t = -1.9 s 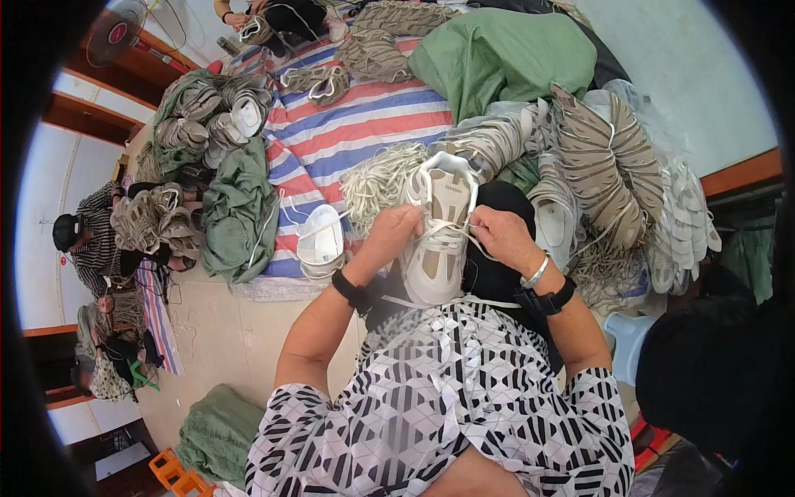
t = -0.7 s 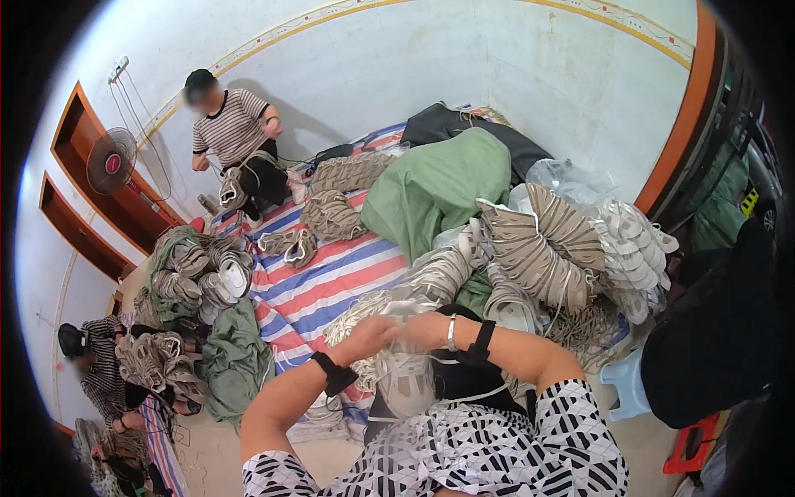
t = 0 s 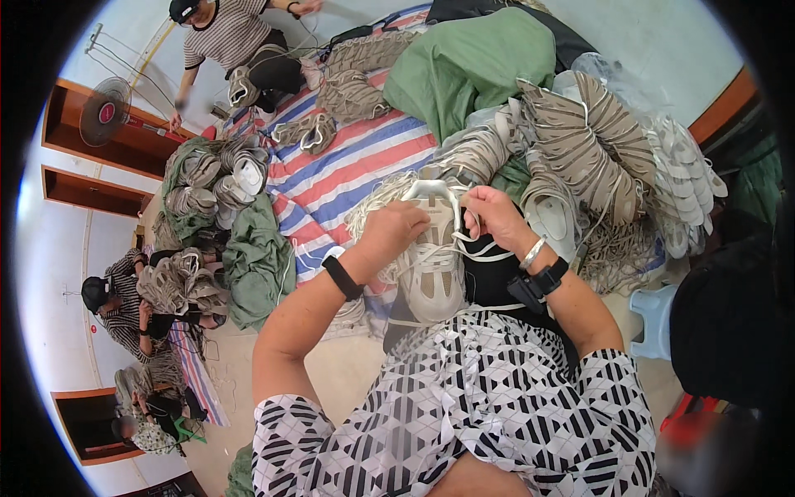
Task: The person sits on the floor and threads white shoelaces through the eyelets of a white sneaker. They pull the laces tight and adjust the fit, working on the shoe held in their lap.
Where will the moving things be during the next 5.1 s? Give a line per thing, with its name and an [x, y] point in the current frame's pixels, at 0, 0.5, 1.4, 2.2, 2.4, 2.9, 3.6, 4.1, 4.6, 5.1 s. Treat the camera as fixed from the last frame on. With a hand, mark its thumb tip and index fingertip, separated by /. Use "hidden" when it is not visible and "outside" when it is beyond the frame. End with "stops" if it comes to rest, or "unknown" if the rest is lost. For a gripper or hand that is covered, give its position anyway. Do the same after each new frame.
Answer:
white shoelace: [441, 252] [447, 251] [468, 243] [449, 249] [451, 248] [440, 251] [441, 250] [438, 251] [449, 249] [439, 246]
left hand: [426, 227]/[424, 221] [423, 230]/[422, 226] [443, 239]/[443, 231] [482, 302]/[489, 293] [441, 232]/[451, 218] [422, 229]/[413, 229] [424, 230]/[415, 230] [422, 232]/[414, 230] [427, 235]/[418, 235] [408, 219]/[410, 233]
right hand: [465, 201]/[463, 207] [467, 202]/[459, 201] [475, 189]/[472, 189] [449, 223]/[451, 220] [453, 225]/[457, 224] [447, 224]/[454, 224] [453, 225]/[456, 225] [438, 225]/[443, 226] [475, 194]/[474, 201] [464, 244]/[467, 246]

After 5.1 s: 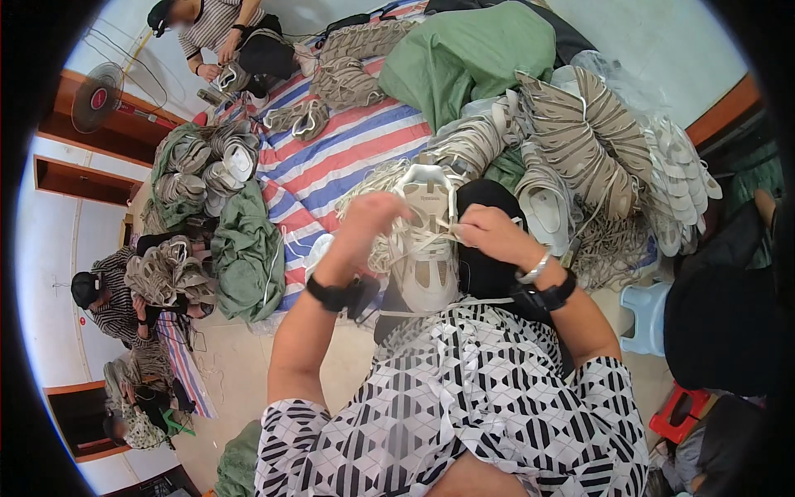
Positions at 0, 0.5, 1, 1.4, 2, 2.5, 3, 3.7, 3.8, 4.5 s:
white shoelace: [434, 235] [463, 231] [447, 229] stops
left hand: [403, 206]/[404, 221] [432, 195]/[454, 202] [349, 202]/[351, 194] [415, 232]/[405, 220] [413, 230]/[409, 223] [415, 238]/[410, 227] [412, 227]/[407, 220] [409, 228]/[407, 224] [410, 228]/[408, 225] [410, 222]/[396, 207]
right hand: [459, 234]/[462, 235] [500, 157]/[508, 184] [621, 188]/[612, 190] [455, 201]/[450, 194] [467, 179]/[461, 180] [467, 204]/[467, 205] [465, 203]/[465, 205] [465, 204]/[465, 205] [464, 204]/[464, 205] [491, 203]/[496, 205]

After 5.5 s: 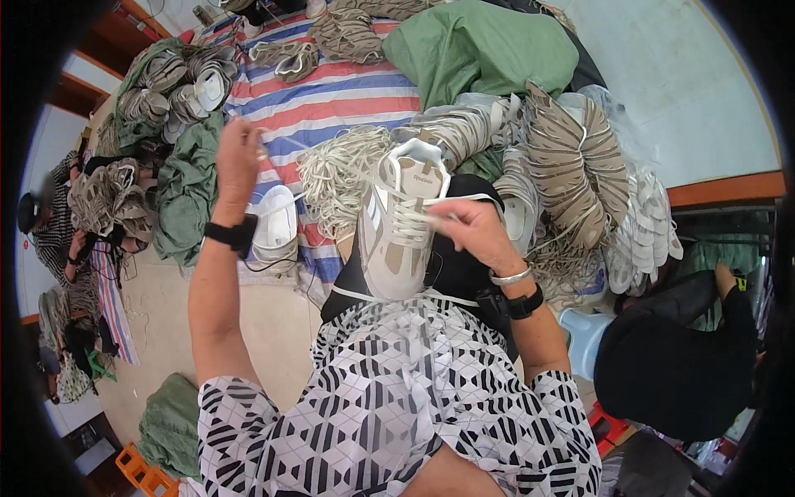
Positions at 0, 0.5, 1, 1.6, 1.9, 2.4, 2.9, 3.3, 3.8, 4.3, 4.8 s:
white shoelace: [411, 219] [403, 216] [407, 213] [410, 217] [409, 218] [408, 218] [411, 217] [410, 220] [429, 214] [423, 219] [414, 213]
left hand: [259, 131]/[253, 132] [244, 212]/[243, 213] [352, 174]/[357, 163] [371, 203]/[379, 203] [376, 201]/[379, 213] [382, 198]/[381, 215] [386, 195]/[403, 178] [382, 197]/[392, 190] [414, 210]/[420, 201] [416, 218]/[411, 209] [381, 187]/[391, 175]
right hand: [449, 216]/[443, 210] [492, 240]/[491, 250] [457, 195]/[457, 190] [438, 208]/[443, 210] [443, 208]/[441, 208] [443, 209]/[440, 209] [444, 206]/[438, 201] [436, 203]/[435, 197] [477, 144]/[472, 151] [543, 119]/[532, 120] [591, 160]/[589, 149]

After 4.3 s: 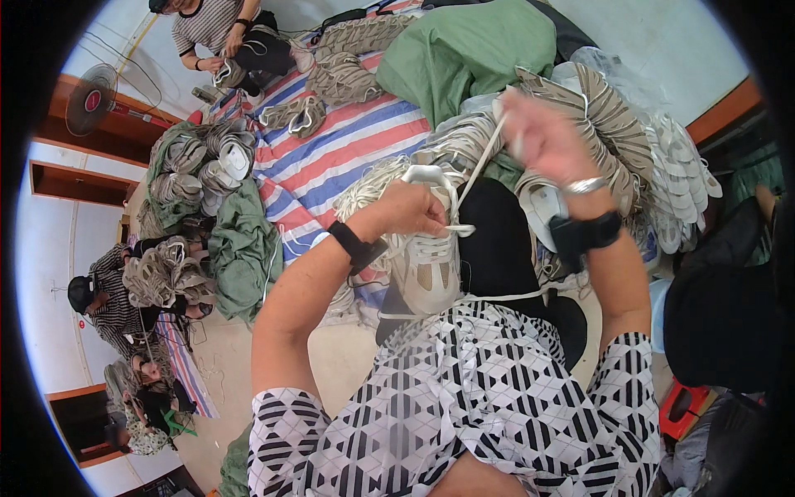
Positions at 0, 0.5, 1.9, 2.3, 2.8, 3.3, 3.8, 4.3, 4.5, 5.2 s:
white shoelace: [441, 235] [432, 232] [428, 227] [437, 225] [422, 227] [440, 223] [434, 233] stops
left hand: [440, 235]/[434, 228] [399, 217]/[404, 203] [406, 235]/[397, 233] [455, 191]/[452, 183] [267, 166]/[275, 170] [256, 208]/[262, 197] [401, 225]/[405, 229] [403, 217]/[407, 229] [409, 216]/[403, 220] [414, 224]/[406, 212]
right hand: [516, 105]/[506, 109] [582, 124]/[578, 115] [577, 122]/[584, 133] unknown

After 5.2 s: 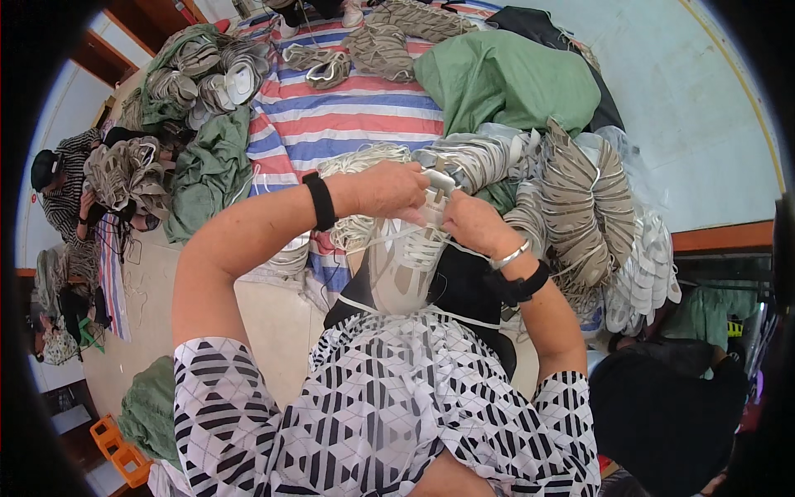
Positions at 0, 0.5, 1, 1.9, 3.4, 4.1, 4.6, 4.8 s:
left hand: [409, 221]/[406, 207] [499, 106]/[487, 103] [412, 150]/[426, 167] [403, 213]/[396, 203] [379, 188]/[383, 192] [393, 204]/[395, 212] [396, 207]/[393, 218] [381, 197]/[375, 212]
right hand: [449, 223]/[451, 223] [455, 149]/[449, 143] [562, 204]/[544, 210] [465, 227]/[464, 228] [442, 204]/[447, 207] [457, 228]/[462, 229] [428, 206]/[428, 203] [410, 203]/[406, 197]

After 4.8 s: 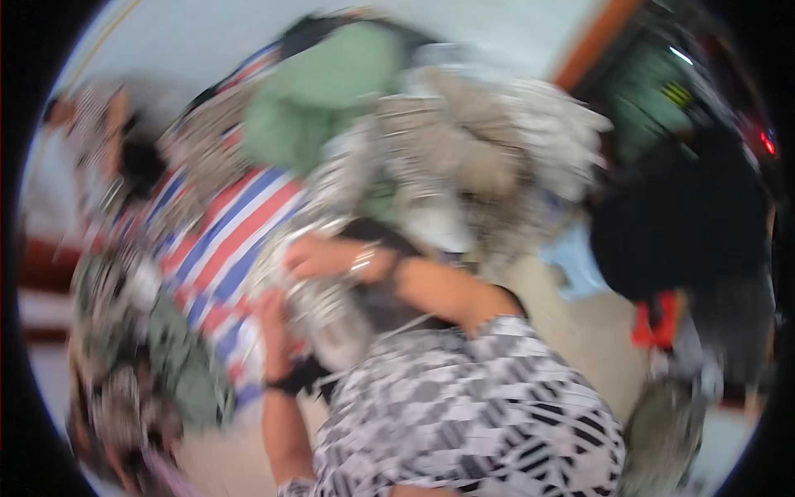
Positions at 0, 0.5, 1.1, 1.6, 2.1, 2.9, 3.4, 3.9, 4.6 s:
white and beige sneaker upper: [320, 302] [331, 301] [332, 300] [328, 301] [306, 318] [310, 314] [301, 318] [261, 355] [255, 362]
white shoelace: [323, 292] [324, 296] [325, 291] [325, 291] [295, 314] [299, 311] [292, 315] [230, 360] hidden
laced white and beige sneaker upper: hidden hidden hidden hidden hidden hidden hidden [304, 329] [260, 391]
left hand: [280, 291]/[286, 304] [296, 285]/[296, 298] [283, 293]/[294, 301] [274, 291]/[285, 287] [241, 308]/[252, 307] [255, 310]/[265, 311] [239, 296]/[251, 291] [217, 330]/[229, 315] [182, 355]/[205, 327]
right hand: [298, 279]/[293, 275] [305, 275]/[300, 273] [360, 220]/[358, 212] [358, 230]/[352, 225] [308, 280]/[319, 274] [318, 271]/[327, 281] [315, 305]/[310, 295] [320, 284]/[309, 282] [261, 393]/[200, 331]

